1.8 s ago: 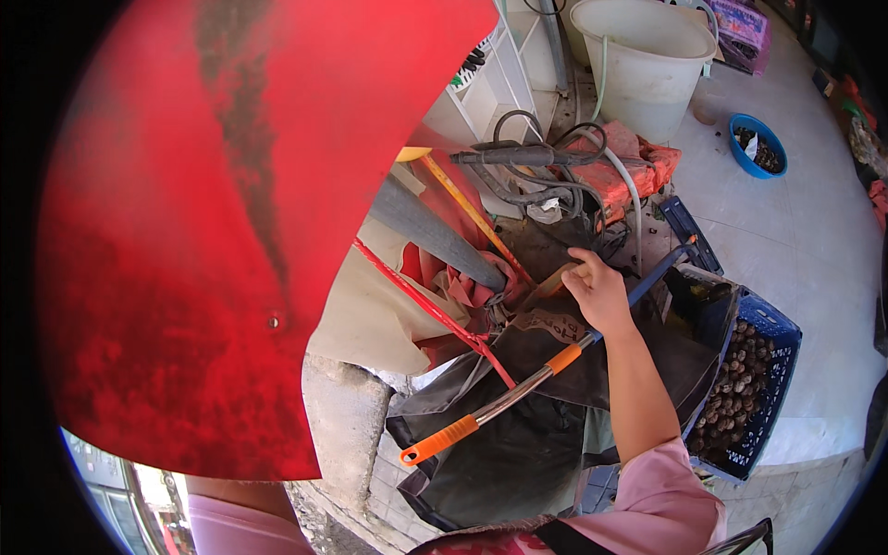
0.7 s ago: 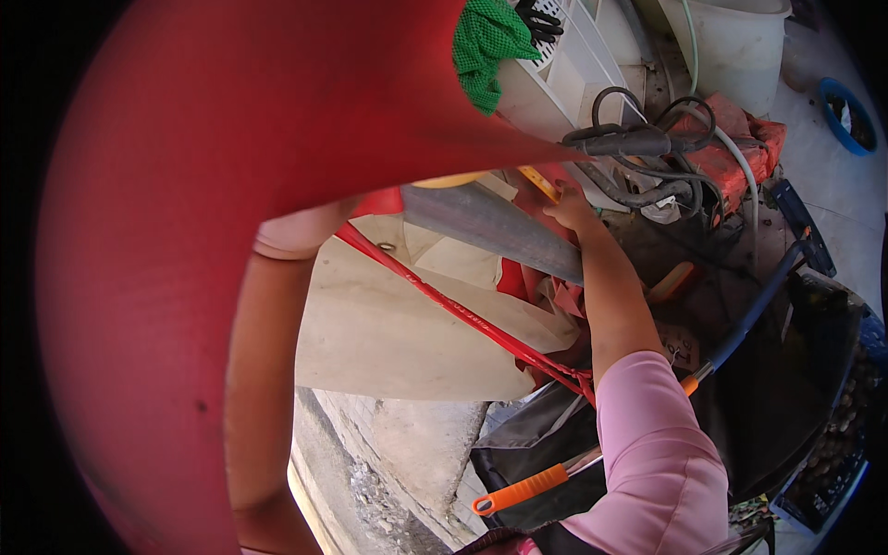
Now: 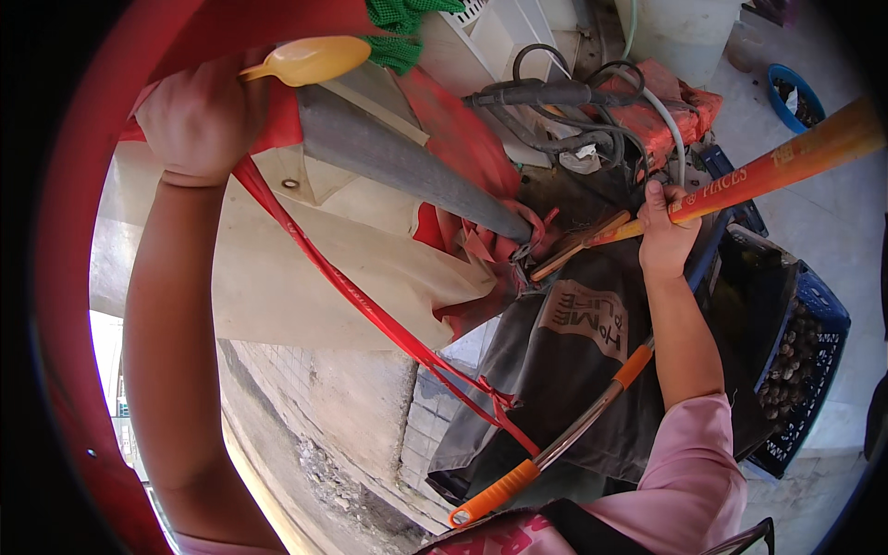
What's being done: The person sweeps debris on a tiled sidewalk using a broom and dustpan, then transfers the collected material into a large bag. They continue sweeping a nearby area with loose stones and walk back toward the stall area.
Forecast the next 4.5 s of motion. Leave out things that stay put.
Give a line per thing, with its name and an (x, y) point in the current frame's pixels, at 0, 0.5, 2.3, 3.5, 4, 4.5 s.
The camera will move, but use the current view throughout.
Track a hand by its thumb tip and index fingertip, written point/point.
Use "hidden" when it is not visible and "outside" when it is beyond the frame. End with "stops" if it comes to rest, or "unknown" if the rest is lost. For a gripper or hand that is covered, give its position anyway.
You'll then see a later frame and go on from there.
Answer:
orange broom with blue and red bristles: (666, 215) (632, 174) hidden (716, 482) (746, 478) (746, 478)
blue flat mop with orange grip: (633, 365) (633, 365) (633, 365) (633, 365) (533, 424) (584, 420)
large dark grey fabric bag: (576, 382) (576, 382) (576, 382) (576, 382) (467, 457) (468, 442)
yellow plastic spoon: (308, 61) (338, 52) (446, 487) (405, 482) (438, 451) (420, 439)
left hand: (254, 47)/(238, 54) (241, 45)/(243, 30) (440, 495)/(438, 494) (411, 491)/(408, 487) (440, 463)/(429, 454) (426, 455)/(408, 440)
right hand: (645, 182)/(645, 201) (612, 152)/(620, 157) unknown

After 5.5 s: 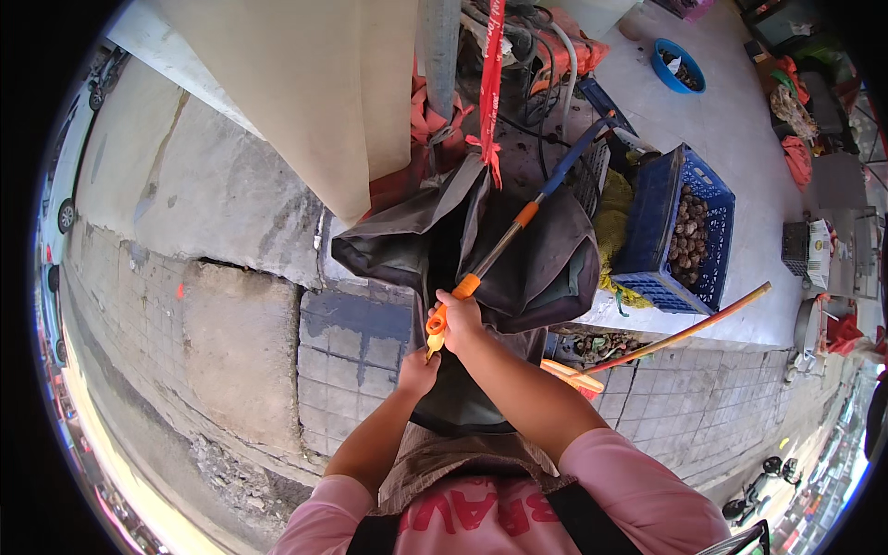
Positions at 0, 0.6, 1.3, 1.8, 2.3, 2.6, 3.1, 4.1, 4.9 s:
blue flat mop with orange grip: (526, 215) (666, 227) (630, 253) (602, 186) (629, 175) (624, 197) (604, 173) stops
large dark grey fabric bag: (465, 277) (513, 273) (522, 221) (500, 209) (499, 205) (507, 200) (500, 219) (491, 243) (471, 229)
yellow plastic spoon: (434, 343) (498, 268) (427, 127) (454, 240) (565, 288) (571, 211) (535, 252) (507, 349) (459, 258)
left hand: (436, 354)/(431, 357) (495, 281)/(485, 289) (456, 143)/(460, 145) (473, 241)/(474, 239) (541, 277)/(558, 260) (562, 223)/(566, 217) (550, 268)/(562, 271) (506, 354)/(501, 345) (469, 265)/(471, 250)
right hand: (436, 289)/(446, 291) (671, 344)/(668, 328) (592, 378)/(606, 358) (553, 267)/(567, 274) (606, 246)/(605, 247) (597, 295)/(585, 295) (561, 278)/(554, 278) (559, 372)/(573, 350) (507, 324)/(492, 301)

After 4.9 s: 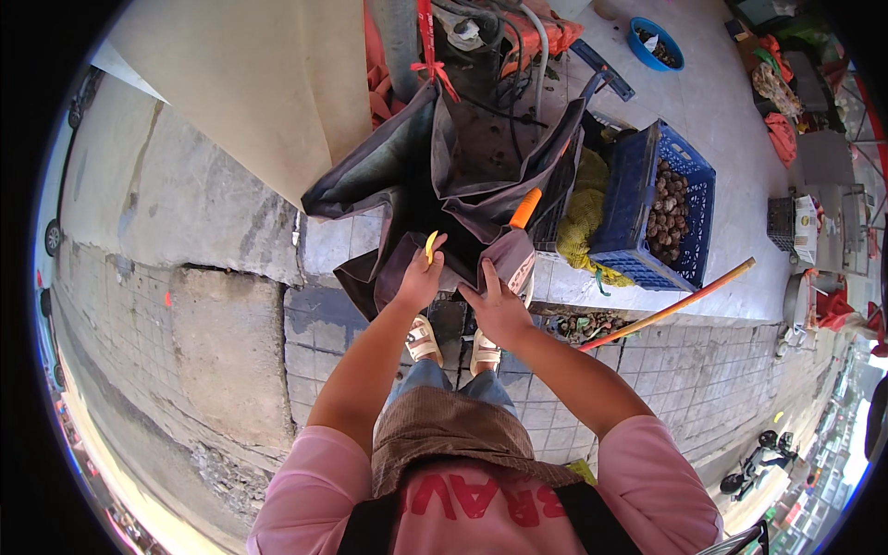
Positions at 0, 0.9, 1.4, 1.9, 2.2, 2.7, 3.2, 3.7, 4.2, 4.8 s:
blue flat mop with orange grip: (562, 148) (541, 180) (582, 182) (514, 262) (519, 264) (659, 182) (485, 113) (434, 139) (455, 175) (455, 175)
large dark grey fabric bag: (444, 215) (422, 237) (440, 210) (481, 160) (484, 177) (461, 188) (456, 200) (489, 194) (474, 218) (482, 198)
yellow plastic spoon: (431, 246) (472, 357) (451, 241) (539, 176) (510, 171) (548, 223) (477, 239) (537, 223) (479, 252) (403, 292)
left hand: (441, 252)/(443, 236) (479, 373)/(469, 349) (472, 250)/(462, 235) (541, 197)/(538, 177) (512, 188)/(507, 179) (543, 245)/(539, 228) (489, 242)/(487, 223) (525, 247)/(525, 223) (461, 288)/(466, 282) (395, 303)/(399, 301)
right hand: (482, 309)/(466, 286) (507, 229)/(514, 227) (555, 273)/(560, 269) (472, 324)/(483, 326) (488, 316)/(497, 320) (706, 269)/(659, 246) (405, 136)/(398, 126) (370, 221)/(361, 167) (461, 263)/(462, 257) (489, 204)/(498, 179)

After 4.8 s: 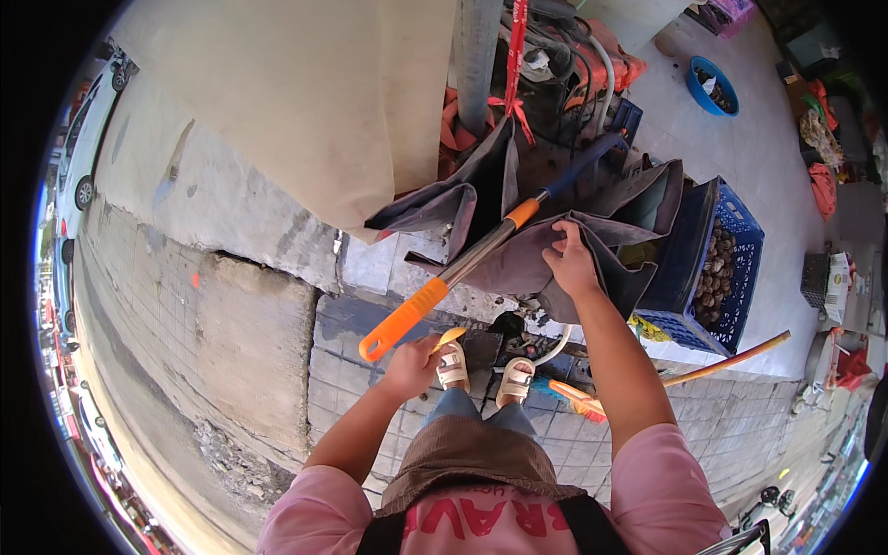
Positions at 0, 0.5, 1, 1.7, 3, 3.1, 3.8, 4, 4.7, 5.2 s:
orange broom with blue and red bristles: (683, 377) (683, 377) (683, 377) (683, 377) (683, 386) (683, 385) (672, 361) (671, 368) (606, 526) (554, 502)
blue flat mop with orange grip: (522, 214) (536, 190) (612, 200) (564, 242) (503, 238) stops
large dark grey fabric bag: (534, 239) (535, 224) (545, 211) (520, 240) (513, 276) (517, 276) (497, 299) stops
yellow plastic spoon: (450, 337) (384, 257) (508, 382) (402, 378) (378, 359) (379, 360) (450, 545) (465, 550) outside outside
left hand: (440, 348)/(444, 345) (387, 303)/(418, 265) (541, 442)/(557, 367) (445, 421)/(444, 361) (407, 370)/(408, 367) (406, 370)/(407, 367) (465, 552)/(464, 549) outside/(479, 553) outside outside
right hand: (545, 254)/(557, 229) (560, 209)/(575, 191) (567, 211)/(580, 197) (534, 306)/(535, 292) (658, 417)/(660, 411) (667, 411)/(673, 404) (731, 350)/(721, 341) (729, 359)/(710, 358) outside (610, 539)/(609, 535)

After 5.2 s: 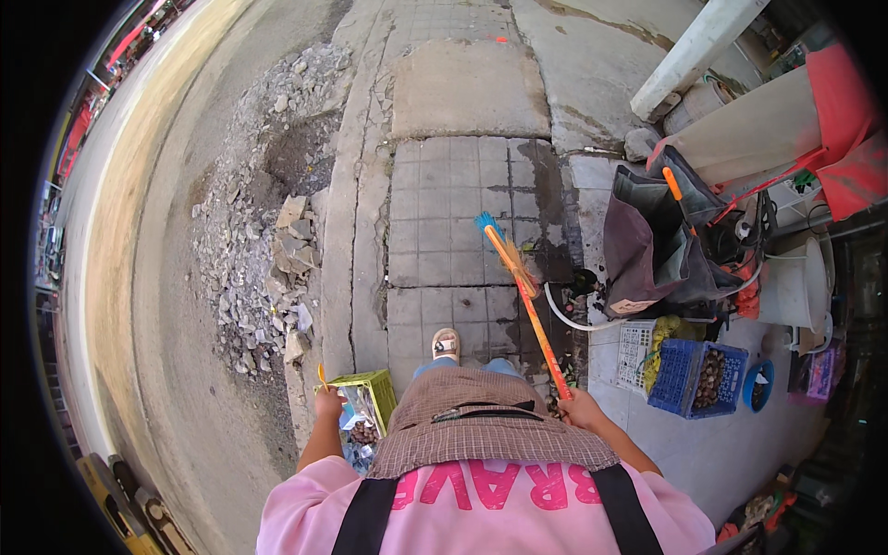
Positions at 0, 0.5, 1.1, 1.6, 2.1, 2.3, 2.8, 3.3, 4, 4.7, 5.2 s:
orange broom with blue and red bristles: (541, 337) (495, 277) (533, 320) (457, 380) (351, 287) (397, 319) (580, 492) (545, 491) (555, 483) (573, 477) (576, 461)
yellow plastic spoon: (322, 375) (392, 404) (380, 386) (308, 383) (311, 355) (332, 322) (385, 386) (433, 384) (404, 348) (404, 364) (401, 322)
left hand: (333, 388)/(336, 388) (395, 421)/(398, 420) (388, 404)/(390, 403) (319, 397)/(322, 396) (314, 373)/(319, 372) (337, 342)/(342, 340) (385, 399)/(385, 400) (421, 401)/(424, 398) (399, 366)/(402, 367) (402, 381)/(403, 383) (397, 341)/(395, 342)
right hand: (558, 401)/(559, 398) (486, 295)/(489, 300) (558, 367)/(554, 361) (464, 398)/(465, 403) (385, 350)/(377, 342) (425, 389)/(419, 369) (547, 537)/(549, 531) (513, 499)/(518, 498) (527, 511)/(534, 503) (549, 514)/(553, 506) (564, 464)/(568, 464)

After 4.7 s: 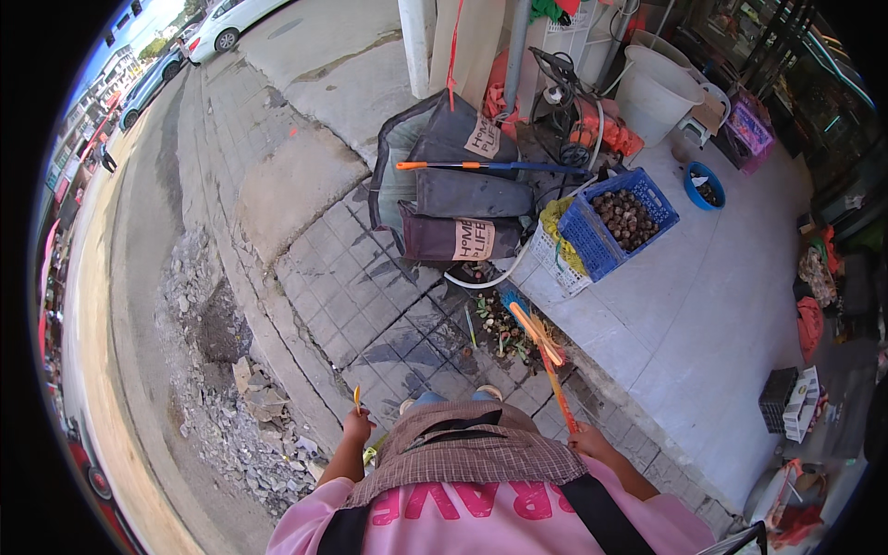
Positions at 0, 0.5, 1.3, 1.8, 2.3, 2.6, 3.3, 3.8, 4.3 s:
orange broom with blue and red bristles: (558, 390) (547, 375) (558, 334) (576, 307) (578, 296) stops
blue flat mop with orange grip: (470, 165) (470, 165) (470, 165) (470, 165) (470, 165) (470, 165) (514, 154) (546, 184) (550, 273)
large dark grey fabric bag: (451, 183) (451, 183) (451, 183) (451, 183) (451, 183) (437, 156) (455, 187) (504, 134) (534, 145)
yellow plastic spoon: (357, 398) (336, 370) (327, 273) (362, 183) (366, 175) (377, 171) (396, 220) (496, 142) (556, 160)
left hand: (364, 412)/(368, 414) (342, 385)/(343, 388) (326, 281)/(321, 295) (364, 192)/(361, 196) (373, 183)/(365, 182) (389, 178)/(383, 182) (406, 223)/(399, 226) (499, 146)/(490, 152) (554, 160)/(550, 161)
right hand: (569, 439)/(569, 429) (537, 384)/(541, 383) (604, 292)/(596, 291) (617, 272)/(621, 290) (485, 208)/(486, 209) (447, 168)/(452, 172) (534, 173)/(534, 176) (554, 195)/(559, 197) (556, 263)/(563, 263)

